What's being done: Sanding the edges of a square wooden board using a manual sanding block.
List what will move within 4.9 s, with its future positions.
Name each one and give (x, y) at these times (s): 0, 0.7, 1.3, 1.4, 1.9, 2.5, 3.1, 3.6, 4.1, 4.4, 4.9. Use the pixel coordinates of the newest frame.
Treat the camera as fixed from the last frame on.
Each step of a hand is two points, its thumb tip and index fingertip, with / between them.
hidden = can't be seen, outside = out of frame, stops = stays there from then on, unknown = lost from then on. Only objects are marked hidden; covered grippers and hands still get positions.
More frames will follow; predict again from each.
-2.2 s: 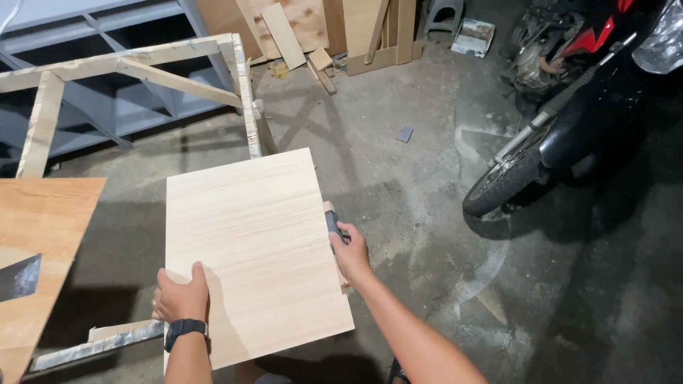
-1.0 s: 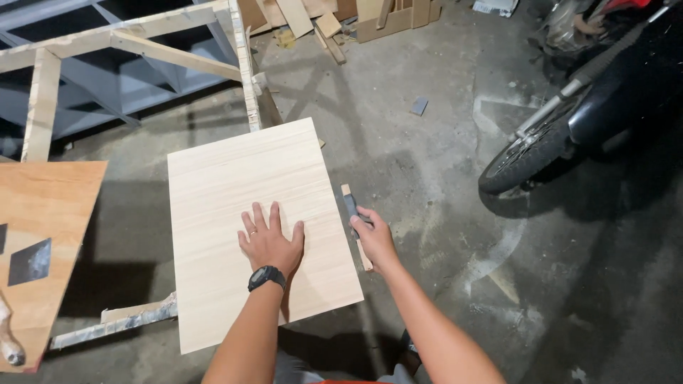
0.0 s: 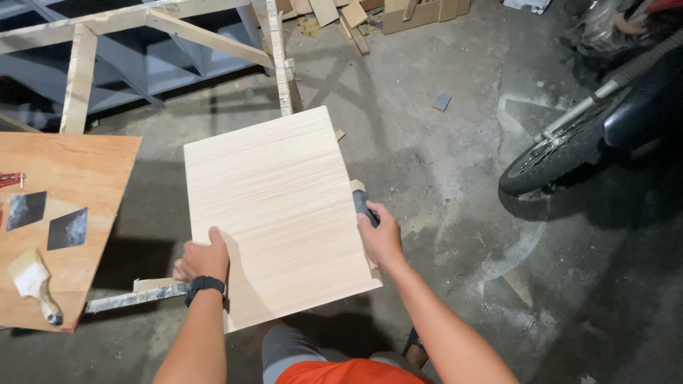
square light wooden board: (275, 213) (266, 228) (263, 227) (264, 228) (262, 230) (262, 228) (264, 235) stops
wooden sanding block with gray sandpaper: (366, 223) (356, 232) (375, 244) (377, 250) (396, 308) (395, 308) (390, 296) (393, 302) (394, 304) (375, 263) (370, 254)
left hand: (217, 229)/(199, 247) (228, 239)/(193, 235) (315, 214)/(290, 195) (314, 214)/(290, 195) (314, 214)/(290, 195) (315, 213)/(290, 196) (321, 213)/(290, 195) stops
right hand: (360, 215)/(367, 204) (351, 225)/(357, 212) (372, 237)/(374, 224) (373, 243)/(376, 231) (392, 299)/(388, 288) (388, 297)/(389, 275) (384, 285)/(383, 266) (386, 289)/(386, 271) (388, 291)/(387, 272) (370, 253)/(370, 238) (366, 245)/(366, 229)

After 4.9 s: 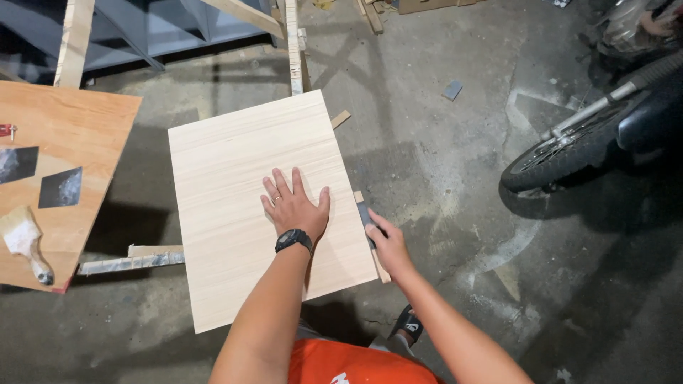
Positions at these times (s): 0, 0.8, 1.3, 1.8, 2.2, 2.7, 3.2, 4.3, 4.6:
wooden sanding block with gray sandpaper: (371, 236) (389, 286) (388, 282) (388, 278) (374, 238) (376, 246) (375, 243) (375, 250) (389, 290)
right hand: (368, 226)/(369, 210) (385, 276)/(385, 256) (384, 273)/(384, 254) (383, 267)/(384, 249) (369, 228)/(371, 213) (372, 236)/(372, 223) (371, 234)/(372, 219) (372, 240)/(372, 226) (384, 278)/(384, 261)

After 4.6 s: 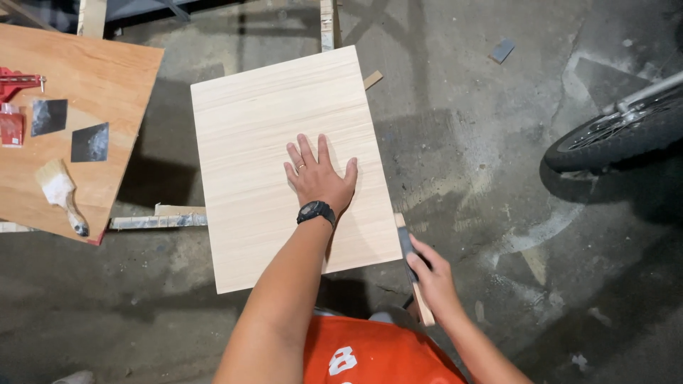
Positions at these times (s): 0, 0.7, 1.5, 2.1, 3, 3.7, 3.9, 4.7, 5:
wooden sanding block with gray sandpaper: (413, 268) (401, 231) (408, 278) (402, 265) (400, 234) (406, 253) (395, 197) (409, 255) (397, 187)
right hand: (409, 256)/(409, 238) (399, 220)/(398, 204) (404, 264)/(405, 245) (400, 252)/(400, 235) (397, 219)/(398, 204) (404, 240)/(404, 223) (392, 186)/(392, 171) (408, 242)/(409, 226) (394, 174)/(395, 160)

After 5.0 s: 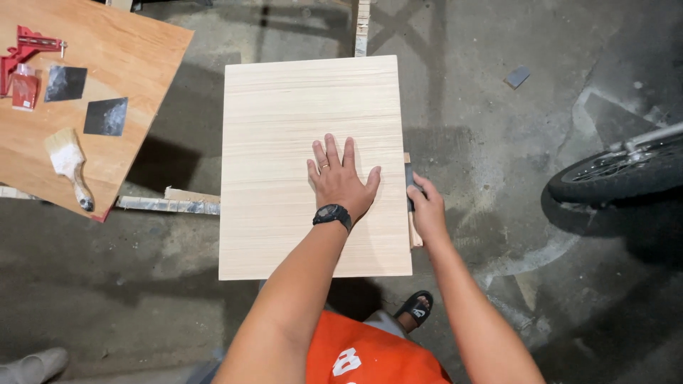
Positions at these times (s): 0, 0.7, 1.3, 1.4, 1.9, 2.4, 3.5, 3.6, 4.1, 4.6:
wooden sanding block with gray sandpaper: (411, 199) (414, 248) (410, 265) (408, 245) (407, 250) (408, 257) (408, 254) (406, 217) (409, 281) (437, 172)
right hand: (409, 186)/(411, 173) (413, 233)/(413, 217) (411, 251)/(412, 232) (406, 230)/(408, 215) (408, 236)/(407, 219) (409, 245)/(410, 227) (410, 240)/(410, 222) (408, 202)/(410, 189) (392, 280)/(398, 257) (421, 176)/(433, 154)

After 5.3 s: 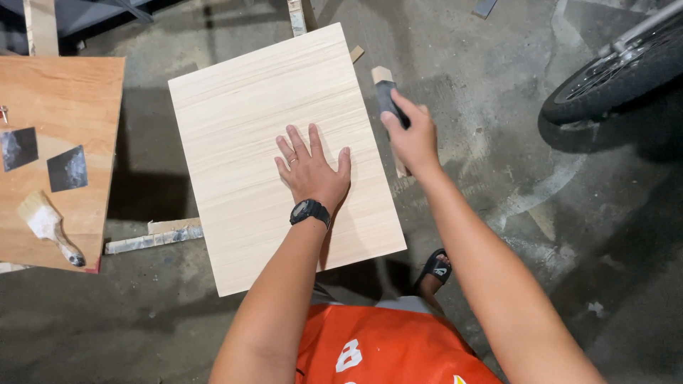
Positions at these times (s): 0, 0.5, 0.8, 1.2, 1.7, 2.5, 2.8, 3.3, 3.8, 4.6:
square light wooden board: (284, 158) (282, 158) (282, 159) (281, 158) (293, 155) (305, 148) (306, 148) (306, 152) stops
wooden sanding block with gray sandpaper: (393, 121) (410, 239) (386, 159) (405, 225) (415, 263) (391, 210) (409, 267) (425, 214) (429, 243) (419, 245)
left hand: (346, 151)/(312, 128) (346, 149)/(311, 127) (346, 150)/(311, 127) (346, 151)/(311, 127) (348, 149)/(312, 126) (346, 150)/(310, 128) (344, 151)/(310, 128) (339, 153)/(307, 130) (362, 206)/(385, 201) (353, 176)/(369, 162)
right hand: (384, 117)/(392, 93) (406, 231)/(408, 209) (383, 153)/(386, 136) (399, 216)/(401, 199) (410, 255)/(411, 232) (389, 197)/(390, 182) (405, 254)/(406, 234) (426, 200)/(425, 188) (427, 229)/(424, 215) (420, 232)/(417, 215)

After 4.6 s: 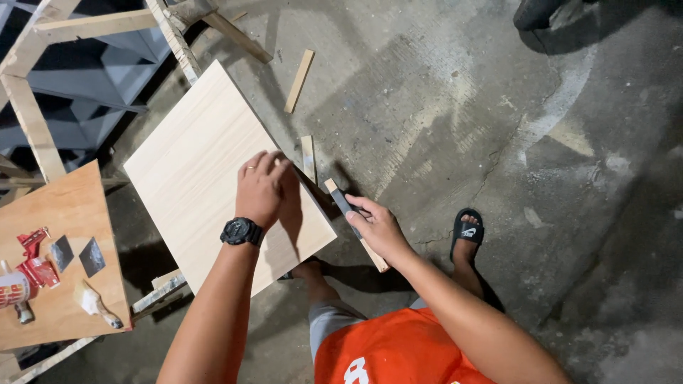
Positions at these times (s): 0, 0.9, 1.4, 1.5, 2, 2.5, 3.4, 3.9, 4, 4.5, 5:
square light wooden board: (222, 186) (217, 183) (218, 182) (217, 183) (221, 189) (214, 182) (209, 195) (203, 193) (202, 195) (201, 188) (201, 182)
wooden sanding block with gray sandpaper: (356, 225) (312, 194) (315, 192) (324, 207) (320, 201) (314, 190) (338, 218) (338, 220) (326, 199) (328, 209) (327, 201)
left hand: (279, 183)/(290, 164) (258, 168)/(238, 149) stops
right hand: (350, 212)/(347, 196) (303, 182)/(303, 165) (306, 181)/(307, 165) (314, 196)/(315, 178) (311, 189)/(311, 174) (308, 178)/(306, 164) (328, 207)/(328, 191) (329, 210)/(328, 193) (314, 189)/(316, 174) (319, 198)/(320, 184) (318, 191)/(318, 178)

